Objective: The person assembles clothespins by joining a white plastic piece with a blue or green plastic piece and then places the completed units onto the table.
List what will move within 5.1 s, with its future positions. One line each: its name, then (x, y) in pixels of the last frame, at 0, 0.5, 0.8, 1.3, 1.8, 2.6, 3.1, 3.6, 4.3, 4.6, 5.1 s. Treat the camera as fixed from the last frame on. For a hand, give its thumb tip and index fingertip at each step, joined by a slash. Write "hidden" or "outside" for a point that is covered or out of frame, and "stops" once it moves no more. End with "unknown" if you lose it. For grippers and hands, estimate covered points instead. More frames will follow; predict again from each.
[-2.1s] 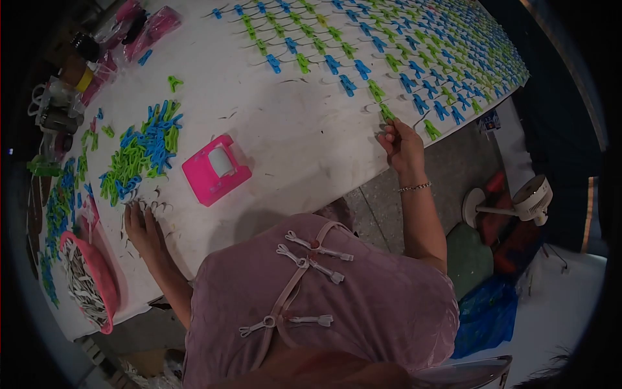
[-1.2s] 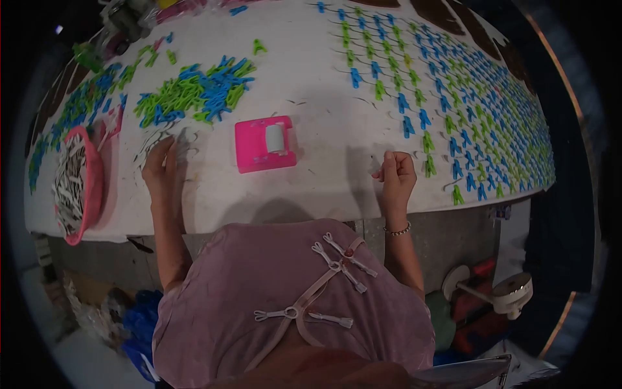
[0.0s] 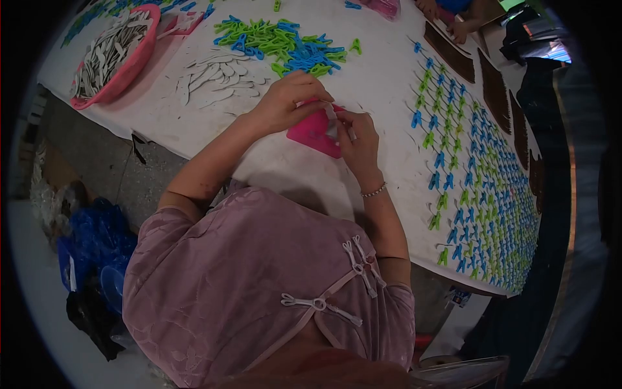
green clothespin: (355, 46) (355, 46) (355, 46) (355, 46) (355, 46) (355, 46) (355, 46) (362, 51) (371, 107) (353, 110) (346, 108)
flat white strip: (335, 117) (342, 123) (356, 124) (346, 116) (337, 121) (361, 128) (331, 88) (329, 84) (333, 90) (337, 95) (334, 104)
left hand: (320, 103)/(328, 98) (324, 117)/(326, 112) (334, 121)/(337, 116) (334, 122)/(336, 112) (320, 120)/(328, 107) (344, 132)/(352, 121) (327, 98)/(323, 81) (326, 99)/(322, 80) (327, 105)/(327, 82) (327, 110)/(331, 87) (327, 114)/(333, 90)
right hand: (340, 123)/(340, 116) (352, 133)/(353, 127) (364, 127)/(366, 118) (340, 124)/(349, 107) (344, 132)/(349, 119) (371, 130)/(373, 111) (351, 62)/(366, 55) (358, 53)/(367, 54) (373, 119)/(385, 107) (361, 121)/(369, 113) (348, 117)/(357, 105)

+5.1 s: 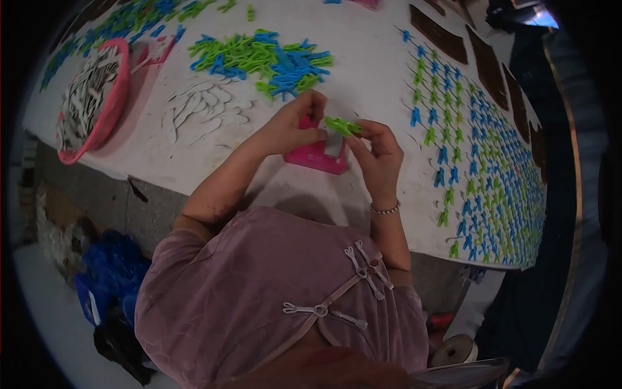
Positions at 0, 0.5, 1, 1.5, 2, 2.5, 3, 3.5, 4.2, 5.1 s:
green clothespin: (342, 126) (411, 184) (442, 245) stops
green clothespin: (454, 250) (454, 250) (454, 250) (454, 250) (455, 251) (456, 250) (456, 247) (454, 251) (443, 265) (443, 265)
flat white strip: (328, 122) (389, 172) (437, 231) stops
flat white strip: hidden hidden hidden hidden hidden hidden hidden (284, 98) (331, 132) (339, 140)
left hand: (323, 138)/(326, 110) (320, 123)/(328, 88) (222, 102)/(220, 86) (226, 105)/(222, 91) (222, 105)/(219, 90) (213, 114)/(214, 99) (207, 108)/(208, 97) (254, 85)/(257, 73) (314, 122)/(322, 117) (317, 137)/(318, 131)
right hand: (346, 140)/(354, 125) (411, 197)/(410, 197) (441, 253)/(432, 253) (442, 247)/(433, 247) (450, 255)/(457, 258) (452, 251)/(454, 254) (451, 249)/(454, 252) (453, 212)/(460, 208) (345, 143)/(346, 137) (354, 148)/(353, 142)

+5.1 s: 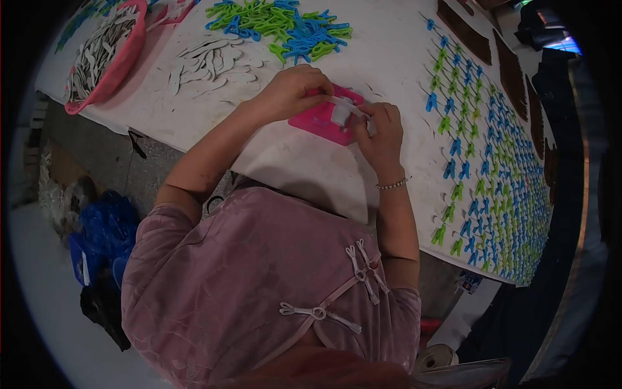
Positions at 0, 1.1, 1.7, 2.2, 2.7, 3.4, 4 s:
blue clothespin: hidden hidden hidden hidden (363, 48) (347, 97) (419, 164)
flat white strip: (348, 106) (338, 102) (361, 110) (339, 68) (332, 59) (342, 85) (415, 152)
left hand: (325, 99)/(326, 94) (325, 100)/(332, 87) (337, 110)/(345, 99) (329, 86)/(329, 66) (325, 85)/(324, 60) (329, 106)/(334, 82) (329, 88)/(341, 64)
right hand: (363, 117)/(363, 109) (347, 116)/(353, 99) (372, 119)/(376, 102) (361, 67)/(362, 57) (367, 64)/(374, 63) (355, 113)/(371, 105) (423, 176)/(413, 176)

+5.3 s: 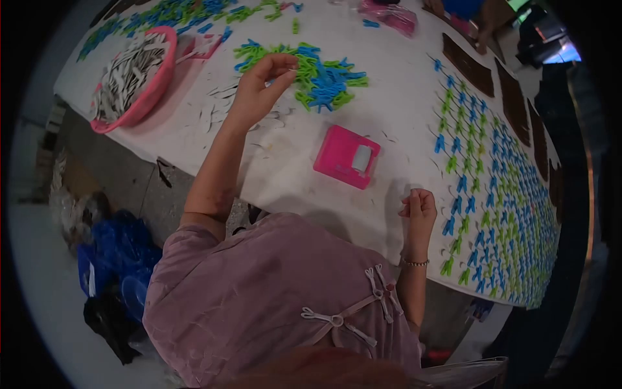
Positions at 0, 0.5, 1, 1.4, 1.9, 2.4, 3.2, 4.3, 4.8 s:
flat white strip: hidden hidden (311, 90) (363, 139) (358, 151) (376, 161) (370, 148) (387, 158) (350, 105)
left hand: (289, 73)/(291, 60) (303, 112)/(297, 93) (303, 68)/(302, 68) (354, 122)/(358, 119) (345, 140)/(347, 136) (353, 152)/(354, 148) (361, 150)/(367, 137) (370, 164)/(378, 152) (344, 125)/(343, 104)
right hand: (417, 190)/(412, 192) (406, 158)/(403, 158) (401, 154)/(400, 149) (370, 155)/(371, 145) (366, 159)/(368, 151) (383, 167)/(384, 159) (367, 157)/(374, 139) (395, 165)/(401, 144) (355, 104)/(357, 96)

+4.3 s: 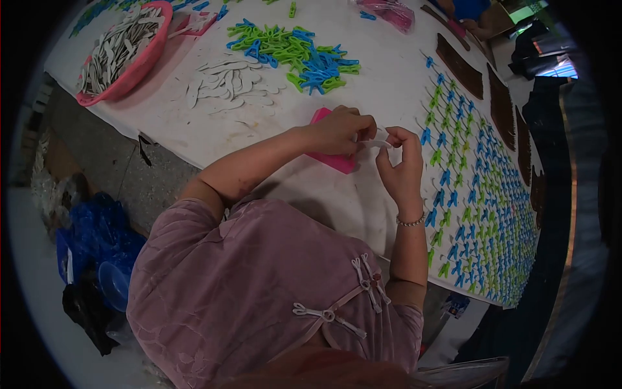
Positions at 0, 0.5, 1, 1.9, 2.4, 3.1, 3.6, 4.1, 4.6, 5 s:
green clothespin: hidden hidden (381, 130) (379, 153) (422, 239) stops
flat white strip: (375, 142) (343, 89) (353, 108) (362, 147) (419, 224) stops
flat white strip: hidden hidden hidden hidden hidden hidden (331, 95) (352, 130) (351, 136) (361, 143)
left hand: (356, 147)/(366, 136) (334, 107)/(335, 86) (343, 128)/(349, 104) (343, 128)/(355, 101) (269, 92)/(277, 79) (270, 88)/(276, 77) (322, 78)/(329, 60) (344, 115)/(351, 111) (332, 124)/(337, 121) (339, 134)/(342, 130)
right hand: (383, 149)/(390, 129) (345, 90)/(347, 82) (385, 143)/(396, 139) (388, 168)/(389, 165) (421, 250)/(412, 246) (426, 248)/(417, 246) (388, 171)/(389, 165) (359, 142)/(361, 133) (359, 146)/(361, 139) (371, 152)/(372, 144)

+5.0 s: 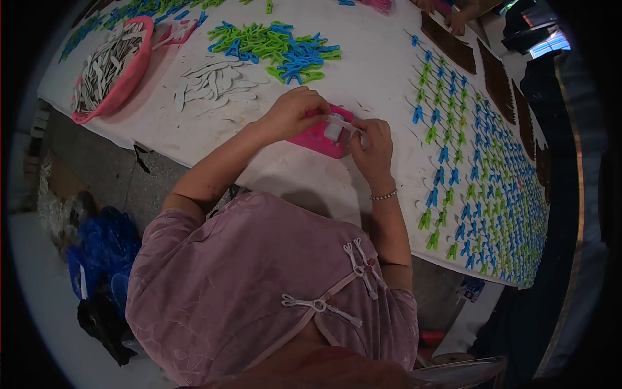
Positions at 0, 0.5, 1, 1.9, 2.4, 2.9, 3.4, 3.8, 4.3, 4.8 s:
green clothespin: hidden hidden hidden hidden hidden (355, 91) (362, 126) (356, 124) (364, 147) (414, 248)
flat white strip: (346, 124) (354, 113) (332, 114) (361, 126) (303, 55) (317, 75) (343, 104) (348, 111) (354, 133) (413, 233)
left hand: (323, 119)/(325, 114) (335, 125)/(336, 119) (320, 115)/(327, 101) (340, 130)/(349, 117) (303, 75)/(299, 55) (313, 90)/(315, 71) (329, 120)/(336, 95) (332, 125)/(340, 101) (332, 134)/(347, 103) (251, 78)/(256, 61)
right hand: (357, 133)/(357, 125) (351, 124)/(359, 103) (336, 126)/(339, 110) (372, 133)/(373, 113) (324, 83)/(319, 75) (356, 84)/(358, 79) (370, 143)/(377, 127) (362, 140)/(370, 124) (371, 168)/(370, 166) (412, 258)/(405, 257)

